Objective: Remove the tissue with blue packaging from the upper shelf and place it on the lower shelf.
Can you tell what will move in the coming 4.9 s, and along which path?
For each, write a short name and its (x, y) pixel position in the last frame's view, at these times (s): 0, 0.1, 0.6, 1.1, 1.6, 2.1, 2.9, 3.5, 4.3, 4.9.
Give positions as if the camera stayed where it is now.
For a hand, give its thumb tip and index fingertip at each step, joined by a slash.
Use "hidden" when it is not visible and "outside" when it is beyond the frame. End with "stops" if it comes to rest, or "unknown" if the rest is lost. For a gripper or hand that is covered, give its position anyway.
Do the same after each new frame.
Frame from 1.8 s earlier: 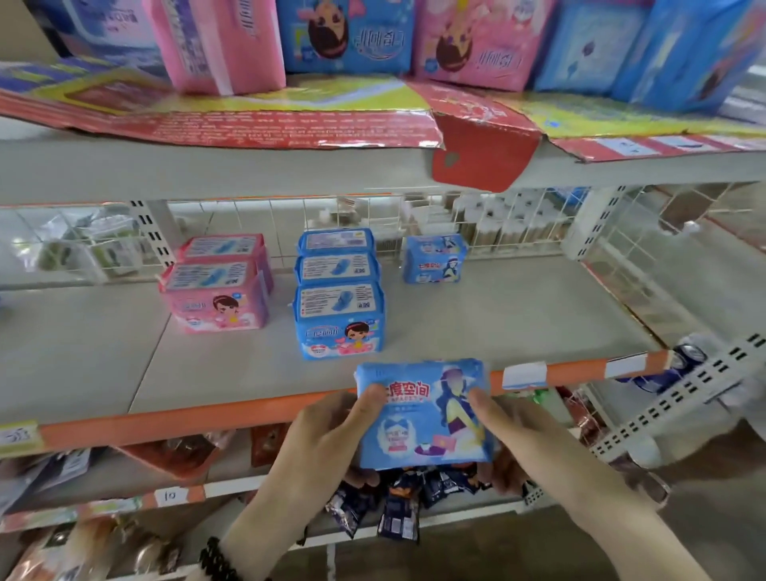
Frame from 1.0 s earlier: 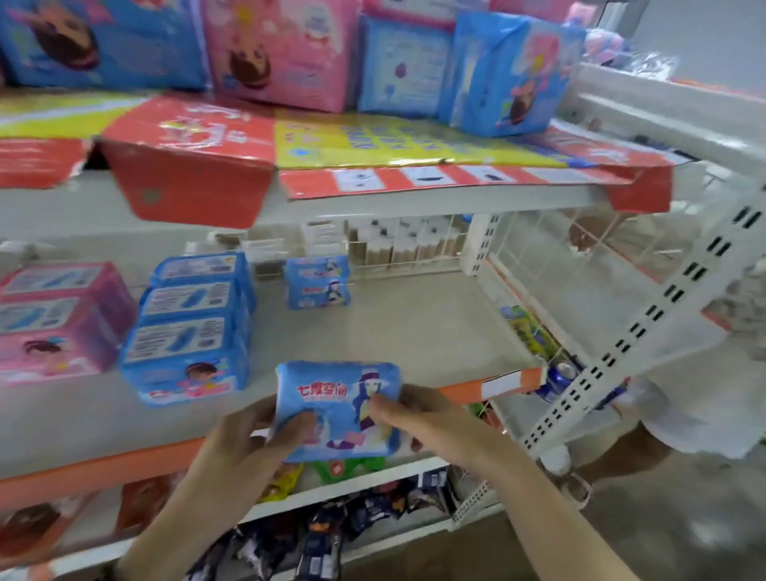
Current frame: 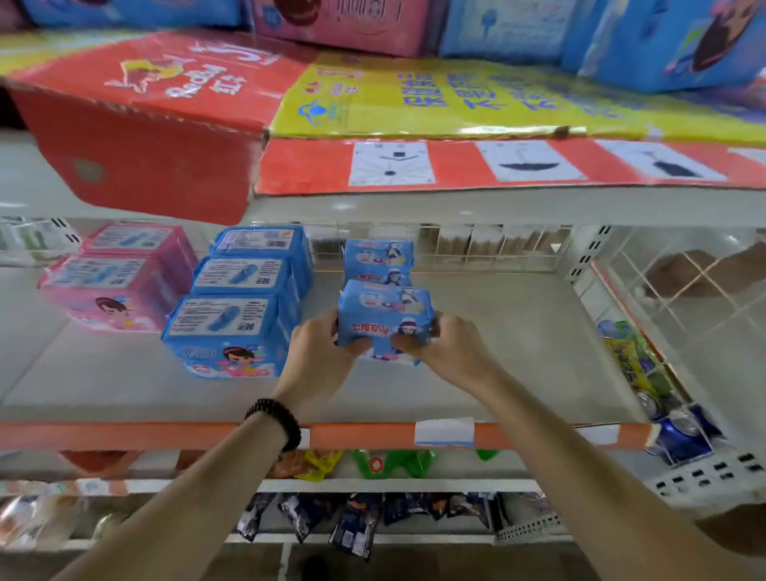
small light-blue tissue pack: (384, 319) (380, 312) (377, 294) (379, 294) (387, 289) (386, 290) (413, 290) (398, 293) (393, 301) (393, 301)
left hand: (368, 340)/(363, 322) (364, 334)/(356, 317) (360, 312)/(349, 292) (371, 317)/(352, 281) (379, 313)/(362, 278) (376, 314)/(360, 279) (402, 311)/(384, 281) (384, 319)/(371, 289) (387, 333)/(360, 297) (344, 389)/(331, 317)
right hand: (393, 335)/(407, 319) (389, 329)/(401, 312) (388, 311)/(402, 299) (385, 317)/(398, 273) (394, 310)/(403, 267) (395, 313)/(405, 273) (419, 313)/(433, 271) (407, 318)/(419, 276) (384, 331)/(422, 272) (371, 364)/(416, 278)

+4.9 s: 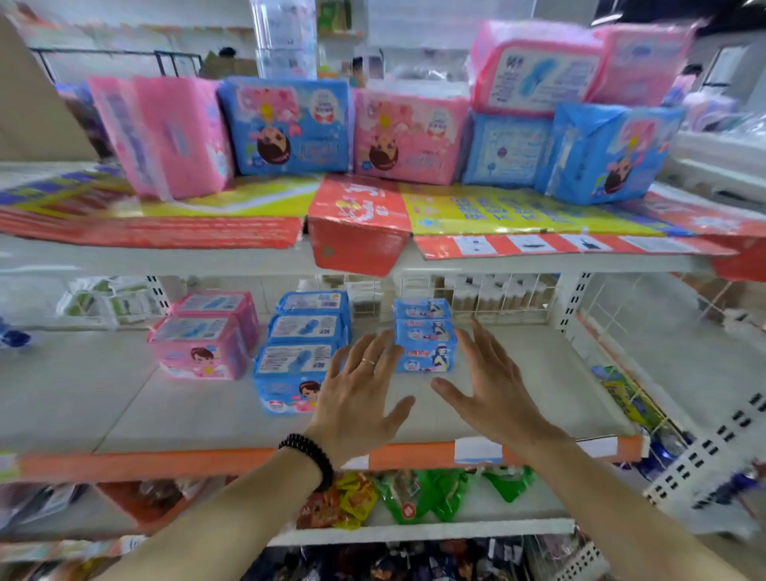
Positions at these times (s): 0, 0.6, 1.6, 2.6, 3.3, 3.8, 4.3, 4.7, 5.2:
blue tissue pack with cartoon girl: (290, 127) (290, 127) (290, 127) (294, 128) (295, 81) outside (360, 2) outside (387, 34)
left hand: (414, 396)/(399, 347) (367, 405)/(351, 319) (265, 111)/(221, 41) (274, 114)/(252, 84) (297, 74)/(266, 35) outside (361, 21)/(361, 27) outside (367, 17)/outside
right hand: (433, 376)/(456, 318) (382, 387)/(420, 288) (350, 88)/outside (322, 118)/(325, 88) (333, 99)/(345, 8) (337, 42)/outside (404, 5)/(429, 19) outside outside

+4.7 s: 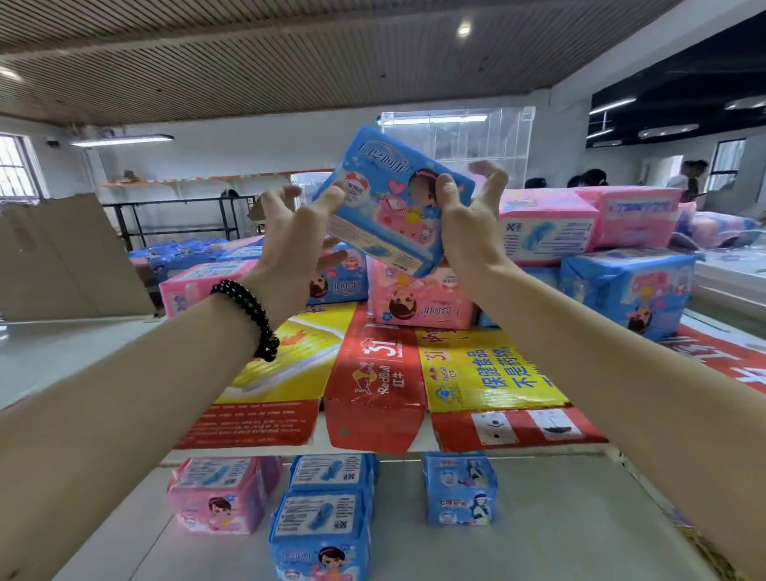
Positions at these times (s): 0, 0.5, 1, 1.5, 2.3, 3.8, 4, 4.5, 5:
blue tissue pack with cartoon girl: (393, 201) (394, 226) (389, 229) (402, 249) (270, 330) outside outside outside outside
left hand: (340, 187)/(315, 193) (375, 220)/(348, 194) (371, 231)/(346, 206) (388, 252)/(363, 232) (232, 352)/(203, 268) outside outside outside outside
right hand: (441, 174)/(459, 164) (432, 185)/(454, 156) (402, 293)/(445, 176) (406, 311)/(450, 185) (242, 430)/(353, 226) outside/(380, 554) outside/(381, 565) outside outside

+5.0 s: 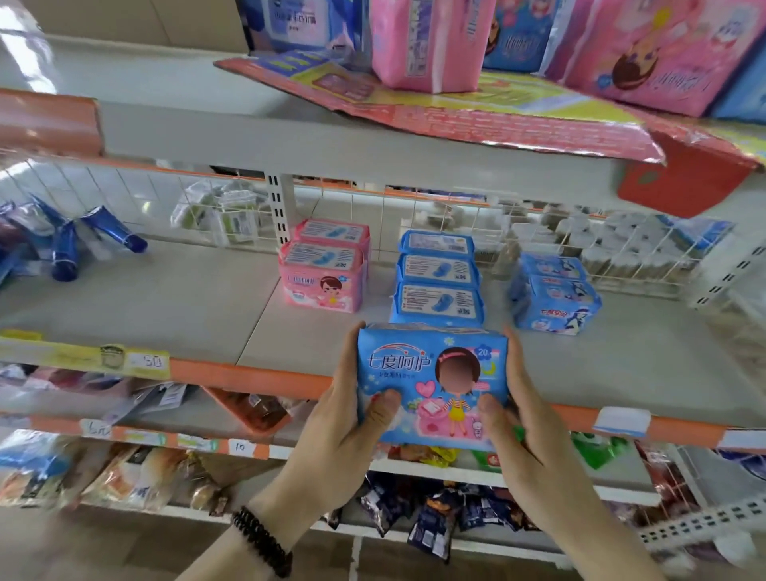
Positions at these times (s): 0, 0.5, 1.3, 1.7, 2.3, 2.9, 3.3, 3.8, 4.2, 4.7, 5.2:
blue tissue pack with cartoon girl: (432, 387) (444, 381) (446, 348) (436, 343) (436, 343) (437, 342) (438, 343) (442, 340) (444, 338) (443, 336) (462, 354)
left hand: (394, 390)/(368, 328) (405, 384)/(396, 329) (410, 368)/(400, 306) (407, 372)/(392, 301) (411, 377)/(395, 309) (428, 361)/(382, 301) (401, 333)/(396, 301) (418, 330)/(394, 302) (419, 377)/(420, 290) (417, 372)/(423, 301) (437, 359)/(421, 296)
right hand: (478, 397)/(504, 327) (486, 395)/(515, 329) (471, 365)/(496, 310) (465, 373)/(489, 319) (459, 372)/(486, 316) (459, 376)/(499, 314) (460, 355)/(473, 315) (461, 358)/(488, 311) (452, 364)/(471, 299) (447, 368)/(467, 303) (458, 365)/(482, 309)

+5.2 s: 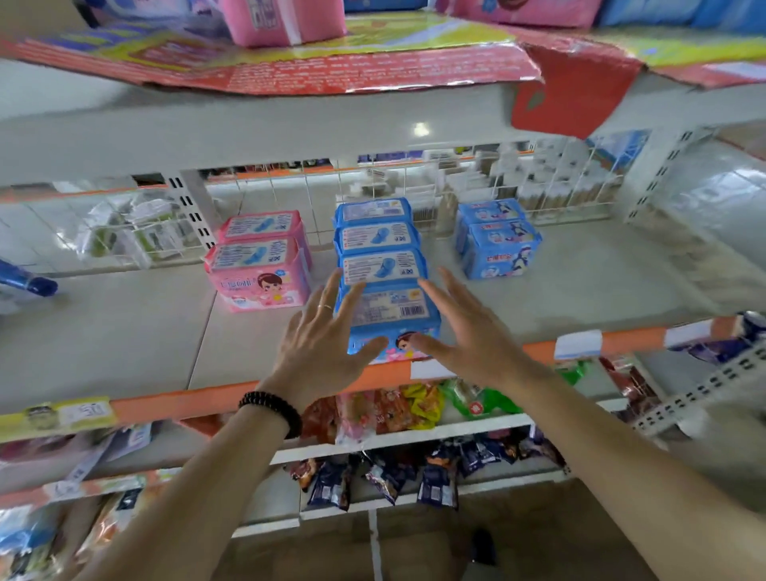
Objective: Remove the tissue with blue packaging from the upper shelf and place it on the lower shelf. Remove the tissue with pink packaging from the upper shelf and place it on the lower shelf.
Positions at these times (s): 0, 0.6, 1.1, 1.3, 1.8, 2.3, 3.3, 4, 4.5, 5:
pink tissue pack with cartoon girl: (283, 19) (283, 19) (283, 19) (283, 19) (283, 19) (283, 19) outside (747, 414) (623, 539) (305, 435)
left hand: (386, 333)/(359, 273) (437, 348)/(408, 276) outside outside outside outside unknown
right hand: (407, 335)/(421, 272) (460, 342)/(460, 263) outside outside outside outside unknown

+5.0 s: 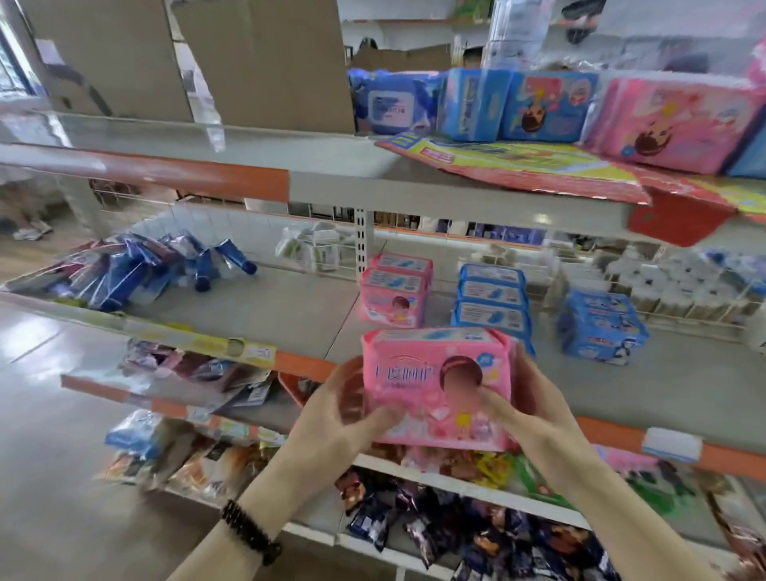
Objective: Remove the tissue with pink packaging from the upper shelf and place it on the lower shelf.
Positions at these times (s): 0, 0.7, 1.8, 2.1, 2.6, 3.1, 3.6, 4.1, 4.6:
pink tissue pack with cartoon girl: (438, 388) (425, 371) (383, 319) (389, 318) (386, 315) (391, 315) (389, 312) (385, 311) (382, 304)
left hand: (412, 417)/(391, 366) (400, 380)/(388, 351) (360, 333)/(359, 305) (369, 340)/(362, 299) (370, 339)/(372, 292) (375, 339)/(375, 294) (376, 336)/(376, 292) (377, 338)/(353, 282) (377, 331)/(357, 292)
right hand: (467, 398)/(473, 341) (446, 372)/(448, 341) (393, 335)/(404, 308) (403, 340)/(410, 308) (396, 338)/(412, 306) (403, 338)/(415, 300) (403, 336)/(414, 300) (395, 328)/(433, 310) (393, 335)/(421, 302)

